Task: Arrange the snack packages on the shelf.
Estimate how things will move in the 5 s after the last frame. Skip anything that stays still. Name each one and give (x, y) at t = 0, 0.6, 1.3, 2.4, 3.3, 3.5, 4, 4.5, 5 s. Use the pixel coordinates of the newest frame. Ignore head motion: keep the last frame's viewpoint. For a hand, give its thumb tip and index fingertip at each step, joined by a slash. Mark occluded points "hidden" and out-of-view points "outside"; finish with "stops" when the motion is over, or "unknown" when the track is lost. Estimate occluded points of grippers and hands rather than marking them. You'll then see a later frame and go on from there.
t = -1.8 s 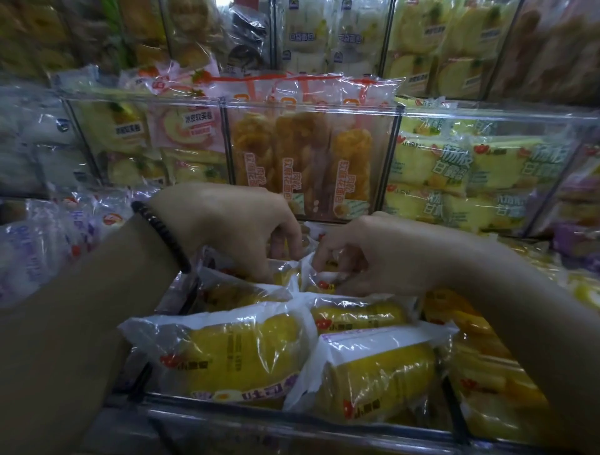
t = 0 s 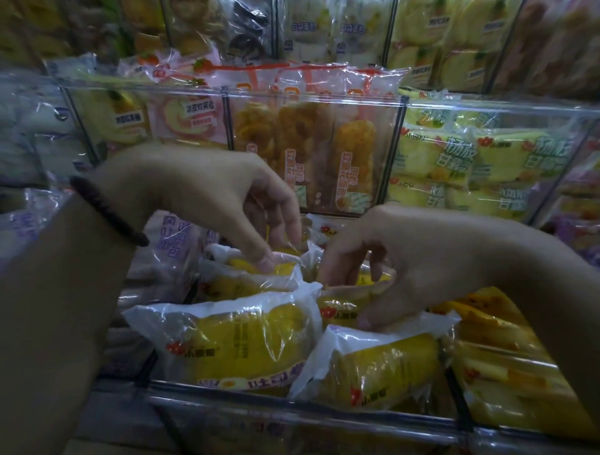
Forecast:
yellow toast cake in clear white-edged wrapper: (239, 340) (239, 340) (239, 340) (235, 354) (237, 373) (256, 374) hidden hidden hidden
yellow toast cake in clear white-edged wrapper: (377, 366) (377, 366) (377, 366) (343, 319) (345, 325) (348, 326) (353, 340) stops

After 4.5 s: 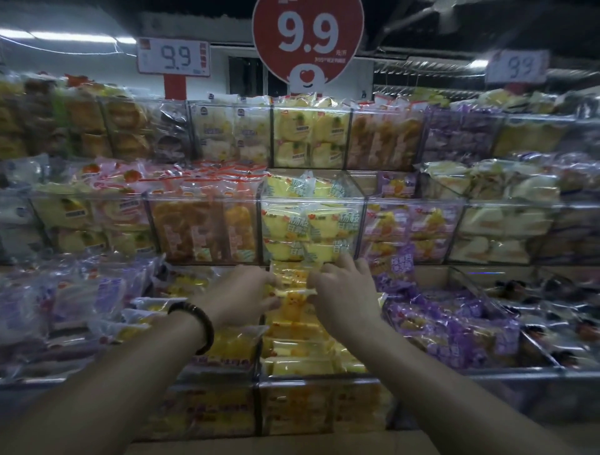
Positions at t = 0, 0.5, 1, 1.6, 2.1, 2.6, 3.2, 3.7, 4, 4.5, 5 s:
left hand: (283, 300)/(284, 285) (292, 272)/(297, 261) (311, 272)/(313, 265) (302, 279)/(316, 269) (300, 280)/(313, 273) (306, 273)/(310, 268) (299, 292)/(306, 287) (308, 282)/(311, 275) (301, 317)/(320, 296) (308, 302)/(324, 285) (305, 306)/(319, 289)
right hand: (309, 293)/(309, 279) (357, 267)/(349, 270) (340, 281)/(330, 272) (339, 278)/(329, 266) (336, 280)/(327, 271) (349, 271)/(347, 270) (345, 285)/(333, 274) (341, 275)/(336, 274) (350, 306)/(333, 287) (348, 297)/(334, 279) (342, 302)/(328, 279)

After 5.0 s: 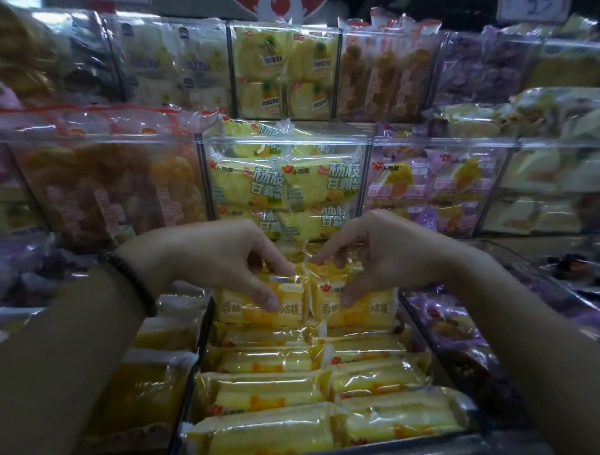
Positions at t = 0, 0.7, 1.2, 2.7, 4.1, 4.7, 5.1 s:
yellow cake packet with bear picture: (262, 298) (245, 297) stops
yellow cake packet with bear picture: (354, 298) (397, 277) stops
purple taro bun packet: hidden (482, 203) (478, 215) outside stops
left hand: (279, 308)/(301, 278) (401, 235)/(377, 230) (396, 243)/(386, 242) (434, 293)/(434, 284) (425, 291)/(417, 285) (424, 287)/(416, 277) (440, 289)/(444, 266)
right hand: (340, 297)/(316, 262) (460, 243)/(472, 233) (426, 245)/(432, 233) (466, 289)/(465, 278) (458, 283)/(445, 275) (455, 287)/(452, 266) (497, 284)/(491, 271)

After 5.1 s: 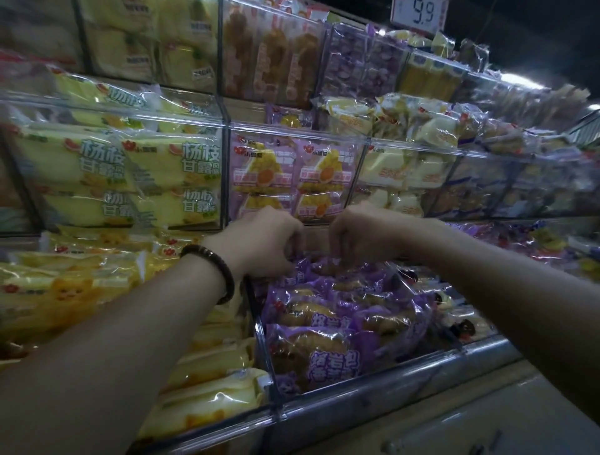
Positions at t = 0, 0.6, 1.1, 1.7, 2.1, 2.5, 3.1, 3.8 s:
purple taro bun packet: (356, 281) (356, 285) (361, 265) (347, 287) (352, 284) hidden hidden hidden
left hand: (293, 275)/(299, 254) (302, 301)/(304, 285) (285, 274)/(281, 265) (293, 285)/(281, 281) (334, 284)/(327, 270) (331, 322)/(326, 308) (295, 288)/(300, 282) (317, 309)/(314, 289)
right hand: (341, 269)/(338, 258) (334, 286)/(336, 283) (359, 272)/(342, 252) (337, 274)/(325, 271) (373, 279)/(348, 262) (378, 309)/(349, 293) (367, 283)/(353, 269) (365, 298)/(342, 275)

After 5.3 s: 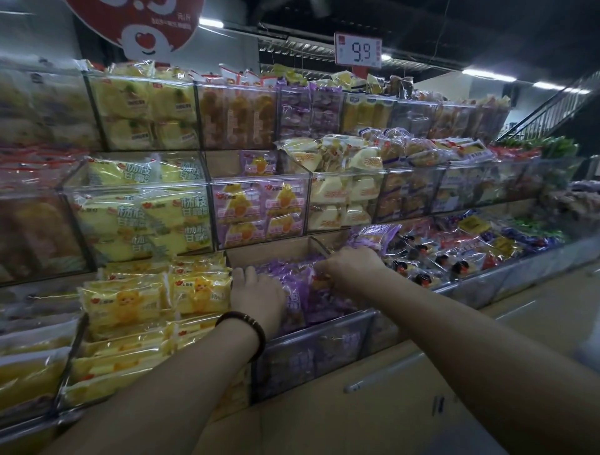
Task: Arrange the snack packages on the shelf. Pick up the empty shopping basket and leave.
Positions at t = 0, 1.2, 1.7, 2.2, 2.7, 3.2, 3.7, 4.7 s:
purple taro bun packet: (373, 237) (376, 236) (370, 225) (301, 269) (286, 302) (295, 306) (265, 338) hidden
purple taro bun packet: (289, 305) (288, 311) (284, 312) (282, 323) hidden hidden hidden hidden
left hand: (267, 303)/(267, 285) (284, 294)/(281, 298) (276, 297)/(276, 293) (289, 282)/(272, 252) (264, 314)/(273, 297) (268, 318)/(272, 318) (230, 338)/(239, 331) outside
right hand: (334, 276)/(321, 272) (372, 235)/(401, 238) (378, 229)/(381, 226) (326, 276)/(320, 265) (290, 323)/(292, 279) (301, 323)/(298, 336) (289, 355)/(289, 344) outside

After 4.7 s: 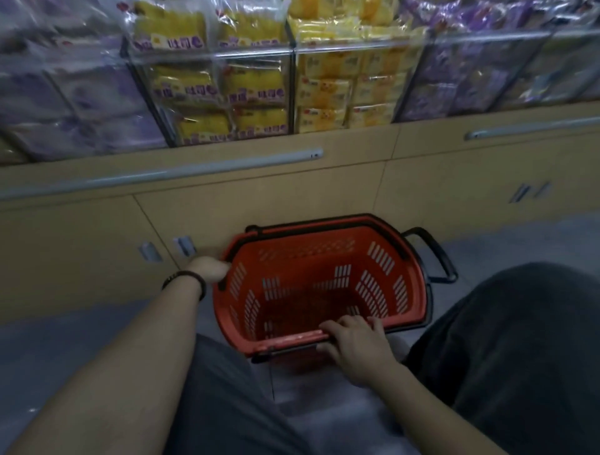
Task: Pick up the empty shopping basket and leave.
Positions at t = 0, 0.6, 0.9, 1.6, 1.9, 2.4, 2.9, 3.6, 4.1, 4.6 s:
red shopping basket with black handles: (319, 286) (399, 292) (444, 295) (511, 301) (567, 307) outside outside outside outside outside
left hand: (246, 265)/(230, 271) (321, 253)/(304, 240) (381, 231)/(362, 220) (473, 235)/(458, 229) (519, 246)/(500, 233) outside outside outside outside outside
right hand: (318, 342)/(323, 327) (421, 324)/(443, 354) (483, 325)/(465, 346) (565, 357)/(565, 375) outside outside outside outside outside outside

